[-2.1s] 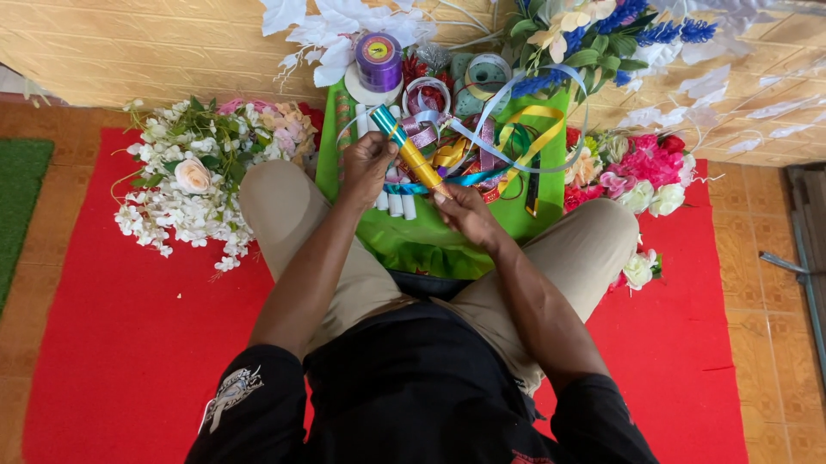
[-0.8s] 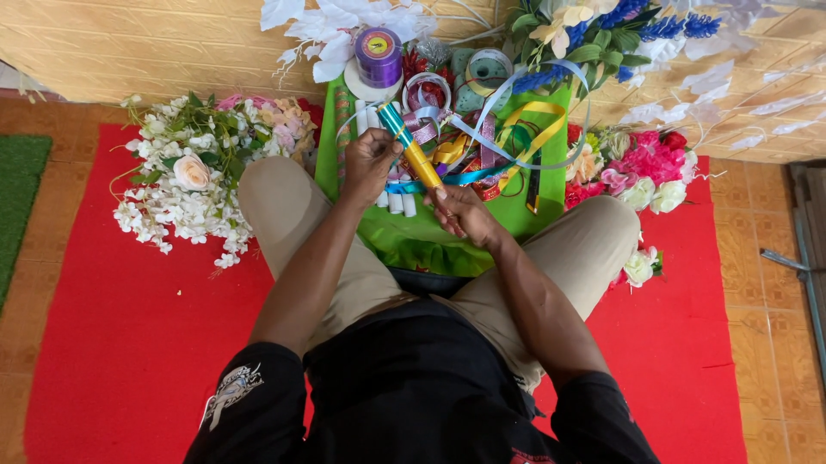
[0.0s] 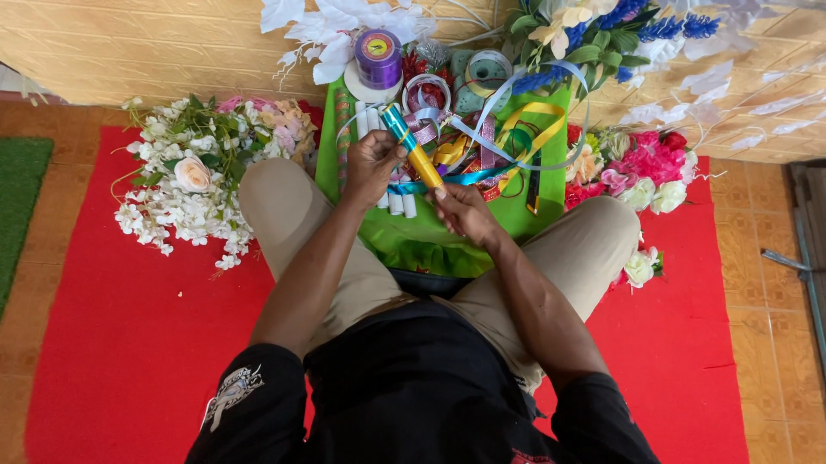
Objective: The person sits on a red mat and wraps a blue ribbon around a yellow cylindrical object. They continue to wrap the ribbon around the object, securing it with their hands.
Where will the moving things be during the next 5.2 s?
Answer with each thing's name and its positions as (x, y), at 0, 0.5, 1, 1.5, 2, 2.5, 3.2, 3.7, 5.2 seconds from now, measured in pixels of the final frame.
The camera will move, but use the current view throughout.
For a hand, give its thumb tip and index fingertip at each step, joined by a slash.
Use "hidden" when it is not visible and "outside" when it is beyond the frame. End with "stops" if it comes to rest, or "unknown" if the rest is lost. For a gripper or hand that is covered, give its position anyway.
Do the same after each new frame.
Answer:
left hand: (409, 147)/(402, 139) (408, 149)/(401, 144) (413, 156)/(406, 146) (414, 154)/(403, 146) (413, 156)/(402, 148) (421, 159)/(412, 153) (423, 160)/(415, 155) (418, 159)/(413, 154) (424, 163)/(416, 160)
right hand: (436, 187)/(433, 210) (430, 198)/(430, 197) (439, 191)/(433, 211) (439, 188)/(432, 197) (430, 198)/(434, 184) (433, 191)/(434, 204) (440, 189)/(440, 208) (431, 193)/(433, 190) (437, 189)/(430, 198)

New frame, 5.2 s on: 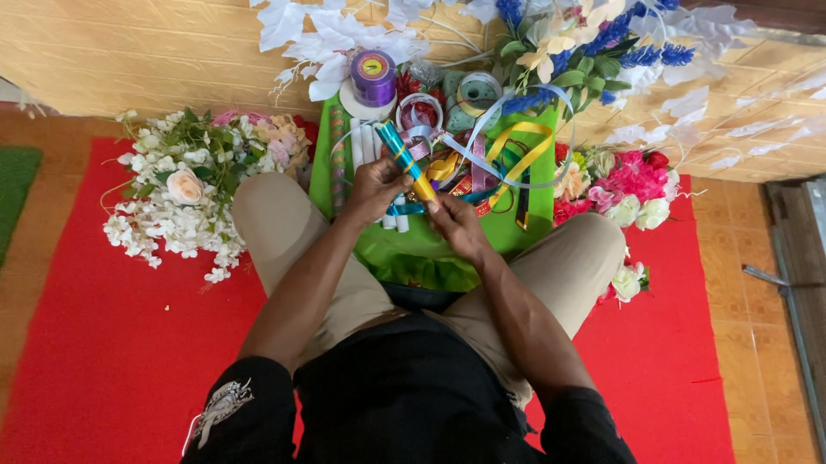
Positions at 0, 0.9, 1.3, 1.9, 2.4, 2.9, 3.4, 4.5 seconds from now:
right hand: (430, 204)/(423, 212) (433, 201)/(422, 213) (433, 198)/(425, 211) (428, 205)/(425, 199) (436, 201)/(425, 209) (437, 200)/(426, 208) (423, 211)/(428, 195) (434, 199)/(424, 202)

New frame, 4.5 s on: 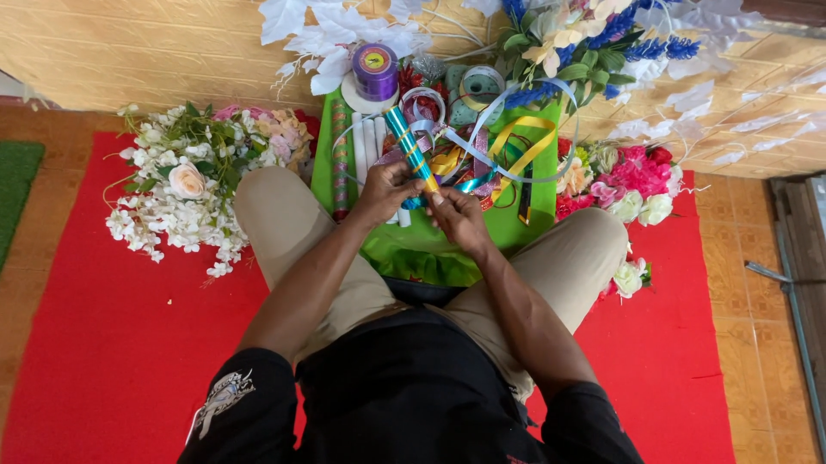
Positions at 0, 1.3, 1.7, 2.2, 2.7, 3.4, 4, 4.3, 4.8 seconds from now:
yellow ribbon-covered tube: (419, 164) (412, 162) (408, 161) (416, 160) (410, 158) (400, 157) stops

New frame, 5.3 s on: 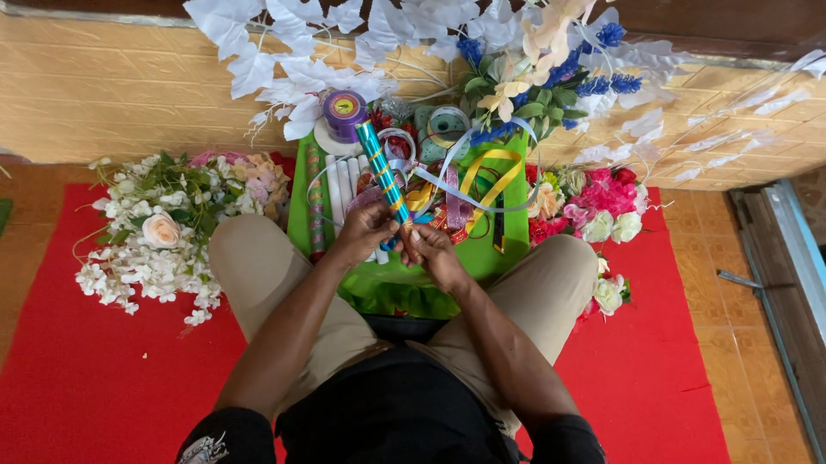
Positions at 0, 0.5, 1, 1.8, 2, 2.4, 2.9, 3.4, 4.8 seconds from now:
right hand: (412, 230)/(397, 231) (410, 238)/(405, 226) (415, 235)/(403, 230) (409, 236)/(403, 224) (412, 234)/(408, 220) (414, 233)/(410, 219) (413, 235)/(402, 223) (401, 242)/(402, 218) (405, 242)/(397, 235)

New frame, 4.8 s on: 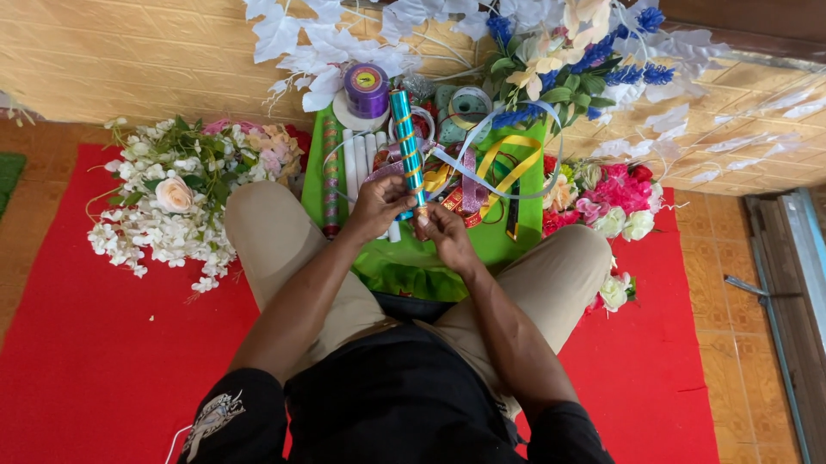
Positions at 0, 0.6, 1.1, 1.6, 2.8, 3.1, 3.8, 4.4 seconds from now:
yellow ribbon-covered tube: (412, 159) (407, 161) (406, 162) (406, 165) (393, 158) (402, 161) stops
right hand: (419, 219)/(412, 211) (414, 220)/(414, 203) (413, 220)/(415, 203) (425, 207)/(417, 211) (428, 205)/(419, 201) (422, 206)/(414, 205) (426, 203)/(418, 217) (418, 215)/(419, 207)

